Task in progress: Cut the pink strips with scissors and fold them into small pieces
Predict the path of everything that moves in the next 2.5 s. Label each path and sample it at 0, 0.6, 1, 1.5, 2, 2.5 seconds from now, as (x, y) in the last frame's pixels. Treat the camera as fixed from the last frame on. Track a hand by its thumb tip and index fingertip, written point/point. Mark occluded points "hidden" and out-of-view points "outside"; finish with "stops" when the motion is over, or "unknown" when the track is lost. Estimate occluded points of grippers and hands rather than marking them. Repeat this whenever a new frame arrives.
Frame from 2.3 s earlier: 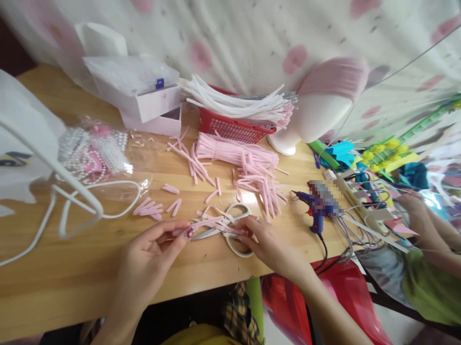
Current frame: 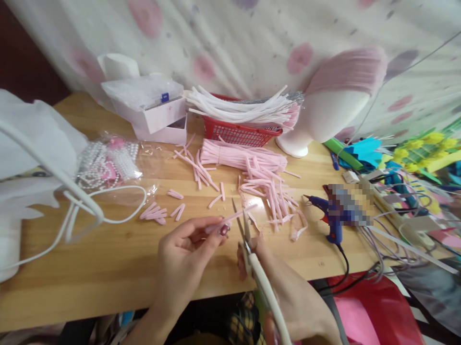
white-handled scissors: (252, 261) (252, 259) (254, 260) (257, 249) (237, 234) (235, 237)
pink pipe cleaner strip: (223, 224) (239, 234) (241, 235) (232, 230) (157, 217) (151, 212)
left hand: (223, 226)/(221, 222) (235, 236)/(236, 233) (237, 234)/(239, 233) (227, 232)/(226, 229) (160, 221)/(161, 212) (145, 218)/(147, 210)
right hand: (235, 334)/(240, 260) (241, 331)/(234, 246) (244, 280)/(243, 258) (252, 260)/(257, 260) (250, 243)/(243, 233) (246, 245)/(240, 237)

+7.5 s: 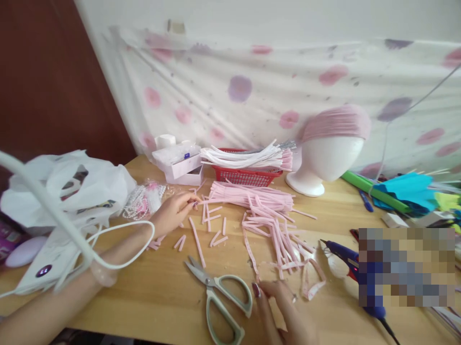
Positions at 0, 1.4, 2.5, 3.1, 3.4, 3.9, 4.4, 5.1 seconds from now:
pink measuring tape: (308, 283) (304, 275) (243, 263) (239, 267) (224, 261) (222, 253) (215, 247) (215, 254)
pink pipe cleaner strip: (197, 241) hidden (316, 276) (278, 291) (251, 307) (282, 277) (272, 269) (248, 283)
left hand: (192, 203)/(201, 203) (261, 261)/(260, 262) (203, 265)/(213, 266) (228, 275)/(233, 269) (222, 241)/(221, 263) (196, 244)/(201, 234) (200, 250)/(201, 235) (191, 257)/(199, 260)

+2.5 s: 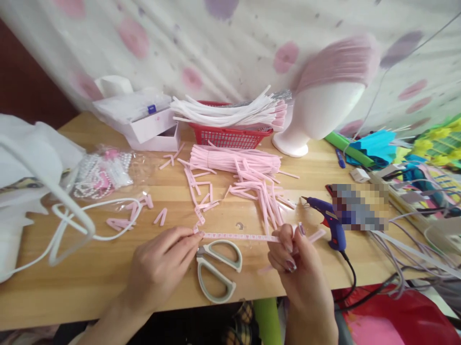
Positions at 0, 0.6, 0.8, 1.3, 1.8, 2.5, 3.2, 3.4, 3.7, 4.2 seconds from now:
pink measuring tape: (236, 237) (232, 240) (214, 238) (211, 229) (202, 226) (202, 229) (212, 233) (220, 226) (196, 231) (206, 229)
pink pipe cleaner strip: (311, 238) (271, 255) (242, 267) (273, 239) (268, 238) (240, 250) (246, 242) (301, 206) (219, 243) (209, 246)
left hand: (189, 240)/(200, 238) (219, 246)/(223, 238) (210, 218)/(210, 238) (178, 221)/(183, 208) (183, 227)/(183, 209) (174, 234)/(184, 236) (178, 229)/(181, 220) (176, 231)/(181, 223) (185, 233)/(189, 219) (187, 250)/(193, 218)
right hand: (297, 222)/(292, 251) (252, 244)/(254, 268) (235, 250)/(228, 258) (252, 227)/(246, 222) (268, 235)/(247, 234) (239, 247)/(243, 267) (254, 241)/(246, 248) (296, 218)/(286, 224) (224, 240)/(222, 247) (209, 245)/(210, 255)

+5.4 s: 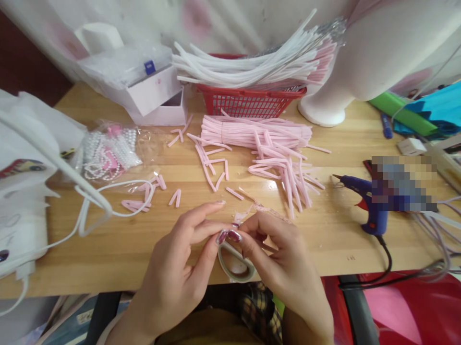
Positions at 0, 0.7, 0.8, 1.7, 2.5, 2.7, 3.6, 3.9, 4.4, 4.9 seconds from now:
pink measuring tape: (237, 223) (218, 227) (214, 217) (260, 181) (203, 242) (211, 227) (213, 224) (215, 227) (217, 227) (222, 231)
pink pipe cleaner strip: (230, 233) (258, 248) (254, 237) (209, 169) (219, 246) (224, 234) (217, 223) (218, 225) (219, 225) (222, 227)
left hand: (215, 239)/(220, 204) (189, 208)/(180, 181) (179, 200)/(167, 174) (131, 177)/(106, 157) (187, 225)/(190, 207) (190, 207)/(192, 192) (201, 210)/(200, 190) (204, 215)/(203, 192) (204, 213)/(201, 192) (207, 224)/(198, 194)
right hand: (234, 231)/(238, 244) (236, 225)/(232, 239) (242, 225)/(239, 237) (397, 201)/(417, 179) (237, 221)/(198, 223) (221, 215)/(209, 234) (224, 232)/(223, 250) (228, 231)/(229, 254) (233, 229)/(233, 255) (236, 232)/(235, 259)

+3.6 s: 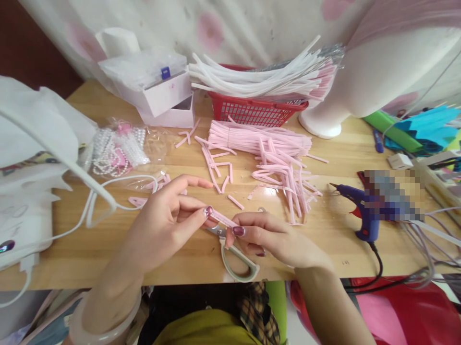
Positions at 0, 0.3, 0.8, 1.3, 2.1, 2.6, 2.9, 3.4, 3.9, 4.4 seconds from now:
pink measuring tape: (223, 222) (224, 225) (227, 225) (232, 229) (231, 226) (228, 228) (234, 237) (231, 224) stops
pink pipe cleaner strip: (226, 221) (227, 223) (229, 223) (231, 225) (233, 226) (238, 232) (233, 227) (231, 222) stops
left hand: (212, 209)/(212, 190) (215, 214)/(214, 192) (216, 211)/(212, 191) (219, 221)/(210, 193) (221, 218)/(211, 192) stops
right hand: (233, 230)/(231, 248) (236, 230)/(236, 252) (240, 228)/(240, 252) (244, 231)/(243, 256) (240, 235)/(233, 251) (234, 243)/(234, 251) (237, 235)/(240, 255) (235, 226)/(233, 232) (237, 223)/(238, 236) (237, 225)/(238, 236)

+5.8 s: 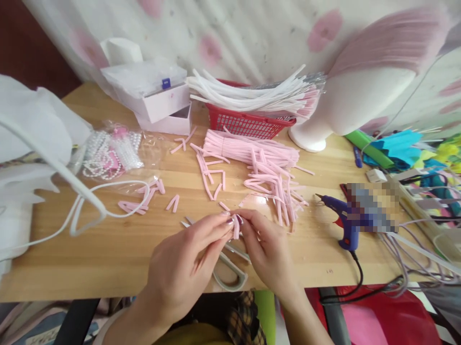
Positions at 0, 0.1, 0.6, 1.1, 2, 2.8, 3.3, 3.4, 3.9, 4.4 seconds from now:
pink measuring tape: (238, 249) (235, 219) (246, 236) (239, 249) (231, 250) (223, 242) stops
pink pipe cleaner strip: (236, 228) (245, 219) (242, 229) (242, 229) (227, 217) (220, 212) (225, 207) (229, 205) (229, 204) (224, 208)
left hand: (225, 232)/(227, 220) (219, 227)/(217, 213) (245, 221)/(242, 226) (250, 235)/(243, 243) (230, 221)/(223, 217) (212, 217)/(212, 207) (202, 202)/(203, 212) (193, 197)/(195, 207) (193, 204)/(180, 212) (178, 199)/(180, 196)
right hand: (241, 220)/(230, 220) (251, 216)/(240, 213) (254, 219)/(245, 212) (246, 227)/(235, 218) (242, 236)/(227, 215) (237, 233)/(241, 216) (242, 228)/(244, 215) (245, 226)/(248, 214) (245, 224)/(246, 213) (240, 225)/(241, 215)

